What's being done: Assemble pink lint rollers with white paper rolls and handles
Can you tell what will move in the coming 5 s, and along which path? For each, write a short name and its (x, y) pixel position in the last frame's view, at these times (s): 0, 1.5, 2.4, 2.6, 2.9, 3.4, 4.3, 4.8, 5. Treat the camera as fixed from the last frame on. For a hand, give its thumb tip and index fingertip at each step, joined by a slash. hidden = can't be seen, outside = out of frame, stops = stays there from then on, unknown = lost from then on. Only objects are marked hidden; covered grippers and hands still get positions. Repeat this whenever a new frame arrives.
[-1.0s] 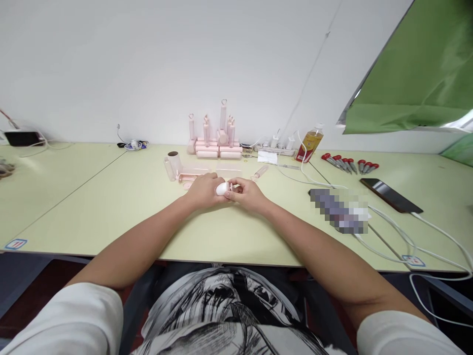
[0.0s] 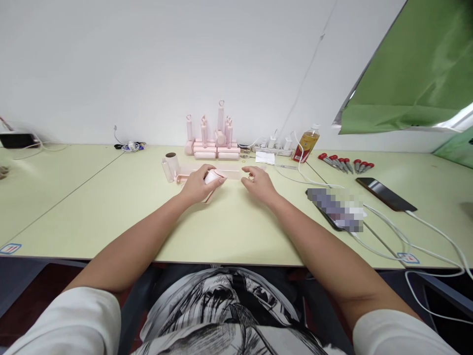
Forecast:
pink lint roller head with white roll: (214, 182) (220, 199) (219, 194) (219, 195) (219, 198) (219, 198) hidden hidden hidden
translucent pink handle: hidden (260, 176) (262, 169) (256, 176) (242, 183) (235, 188) (236, 195) (235, 193) (237, 196)
pink handle cap with hanging ring: (251, 179) (251, 179) (251, 179) (250, 181) (233, 187) (225, 187) (228, 191) (229, 191) (232, 194)
left hand: (223, 179)/(216, 172) (224, 197)/(226, 187) (228, 200)/(219, 194) (228, 195)/(221, 190) (231, 193)/(229, 185) (229, 184)/(224, 180) (232, 197)/(218, 202) (232, 192)/(221, 199) (233, 197)/(223, 201)
right hand: (243, 179)/(239, 170) (260, 180)/(257, 175) (259, 175)/(258, 171) (252, 182)/(256, 182) (235, 189)/(242, 189) (232, 193)/(235, 195) (235, 200)/(234, 200) (236, 197)/(236, 200) (233, 205)/(239, 205)

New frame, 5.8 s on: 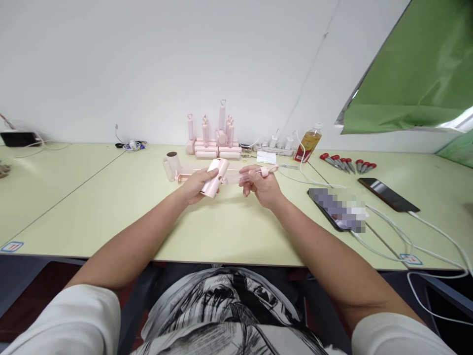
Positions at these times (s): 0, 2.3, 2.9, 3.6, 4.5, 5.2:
pink lint roller head with white roll: (214, 177) (228, 176) (234, 162) (221, 177) stops
translucent pink handle: (248, 175) (242, 191) (244, 176) (234, 186) (236, 187) (241, 172)
pink handle cap with hanging ring: (268, 172) (252, 204) hidden hidden hidden (255, 166)
clear pink roller cover: (232, 175) hidden hidden (215, 172) (223, 174) (223, 182)
left hand: (223, 171)/(220, 175) (219, 155)/(231, 166) (230, 171)/(231, 157) (217, 173)/(215, 163) (224, 176)/(216, 162) (181, 148)/(184, 150)
right hand: (249, 171)/(241, 173) (227, 195)/(226, 187) (242, 185)/(235, 187) (239, 193)/(230, 198) (238, 192)/(230, 194) (242, 179)/(238, 170)

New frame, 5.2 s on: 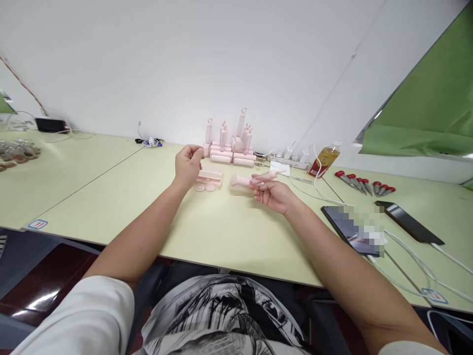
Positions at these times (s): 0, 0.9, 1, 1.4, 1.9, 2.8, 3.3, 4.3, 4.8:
pink lint roller head with white roll: (240, 183) (242, 165) (243, 165) (247, 165) stops
translucent pink handle: (259, 180) (249, 147) stops
pink handle cap with hanging ring: (272, 176) (255, 136) stops
clear pink roller cover: (239, 187) (241, 168) (242, 168) (247, 167) stops
white paper roll: (191, 164) (191, 164) (191, 164) (189, 162) (241, 180) (247, 193) stops
round pink end cap: (210, 187) (210, 187) (210, 187) (210, 187) (215, 186) (226, 182) (227, 182) (234, 181) (236, 181)
left hand: (201, 150)/(203, 152) (187, 154)/(184, 150) (190, 159)/(186, 151) (190, 158)/(190, 159) (233, 171)/(229, 168) (230, 186)/(225, 188) (233, 174)/(228, 176) (238, 182)/(226, 187) (239, 184)/(226, 187)
right hand: (255, 187)/(252, 177) (245, 158)/(250, 153) (247, 161)/(254, 153) (247, 181)/(250, 171) (236, 191)/(237, 177) (246, 204)/(244, 194) stops

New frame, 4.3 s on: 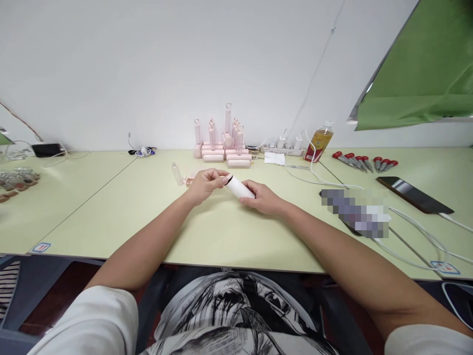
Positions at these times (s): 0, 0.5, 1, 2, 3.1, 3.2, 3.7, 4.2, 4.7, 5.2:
white paper roll: (240, 188) (240, 189) (244, 202) (246, 199) (247, 197) (248, 196) (247, 196) (251, 194) (242, 189) (244, 181)
round pink end cap: (226, 178) (228, 179) (238, 187) (239, 183) (242, 181) (244, 181) (243, 181) (249, 177) hidden hidden
round pink end cap: hidden hidden hidden hidden hidden hidden hidden (224, 194) (222, 199) (221, 179)
left hand: (229, 180)/(219, 185) (231, 181)/(219, 186) (236, 187)/(224, 191) (234, 181)/(229, 184) (227, 187)/(236, 180) (214, 177)/(220, 172) (208, 198)/(204, 200) (228, 197)/(221, 200) (222, 207)/(218, 205) (226, 180)/(215, 181)
right hand: (240, 200)/(238, 191) (240, 200)/(239, 191) (239, 207)/(232, 180) (241, 202)/(236, 183) (242, 200)/(241, 174) (243, 198)/(241, 176) (242, 198)/(240, 180) (244, 189)/(248, 179) (246, 184)/(259, 182) (252, 172)/(259, 183)

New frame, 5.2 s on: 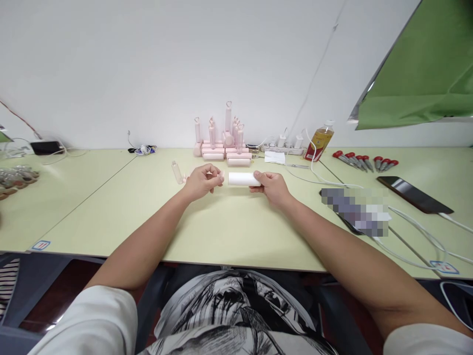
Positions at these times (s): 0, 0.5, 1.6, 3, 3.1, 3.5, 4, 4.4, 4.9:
white paper roll: (244, 179) (245, 179) (251, 176) (250, 182) (245, 184) (238, 189) (238, 193) (238, 197) (239, 198)
pink roller holder frame: (199, 180) (199, 180) (205, 179) (218, 193) (222, 192) (225, 194) (229, 197) (233, 204) (234, 205)
round pink end cap: (221, 177) (227, 177) (236, 177) (244, 195) (240, 198) (234, 205) hidden hidden hidden
left hand: (226, 179)/(215, 180) (229, 179)/(219, 182) (206, 176)/(215, 164) (228, 181)/(228, 174) (228, 177)/(230, 173) (227, 175)/(230, 172) (232, 176)/(233, 178) (232, 185)/(225, 194) (232, 183)/(224, 191)
right hand: (252, 170)/(259, 182) (253, 169)/(253, 179) (260, 165)/(265, 173) (245, 185)/(252, 170) (242, 186)/(248, 173) (232, 194)/(241, 174) (233, 201)/(239, 174) (234, 205)/(232, 180) (234, 205)/(229, 182)

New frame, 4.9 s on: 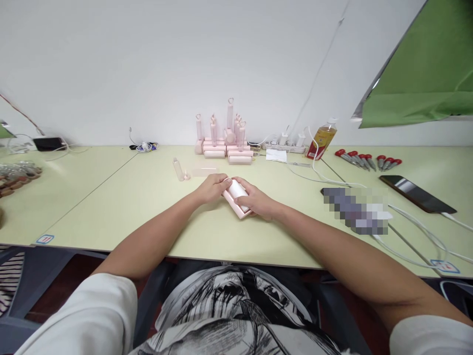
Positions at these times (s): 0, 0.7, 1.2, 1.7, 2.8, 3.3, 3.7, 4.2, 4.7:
white paper roll: (239, 195) (240, 193) (240, 193) (240, 194) (243, 186) (254, 180) (253, 178) (256, 178) (258, 178)
pink roller holder frame: (234, 201) (235, 201) (235, 201) (235, 201) (241, 194) (252, 186) (252, 183) (255, 183) (258, 183)
translucent pink handle: (179, 170) (179, 170) (179, 170) (179, 170) (179, 170) (175, 162) (172, 157) (241, 176) (235, 185)
left hand: (233, 180)/(225, 188) (239, 194)/(238, 185) (241, 194)/(235, 186) (240, 194)/(233, 188) (235, 181)/(230, 181) (184, 158)/(173, 148) (179, 162)/(174, 164) (229, 186)/(236, 175) (191, 179)/(186, 181)
right hand: (235, 202)/(230, 180) (238, 205)/(234, 172) (235, 202)/(233, 174) (234, 202)/(232, 174) (238, 191)/(241, 171) (254, 178)/(256, 172) (255, 172)/(254, 164) (243, 179)/(236, 177) (243, 198)/(233, 182)

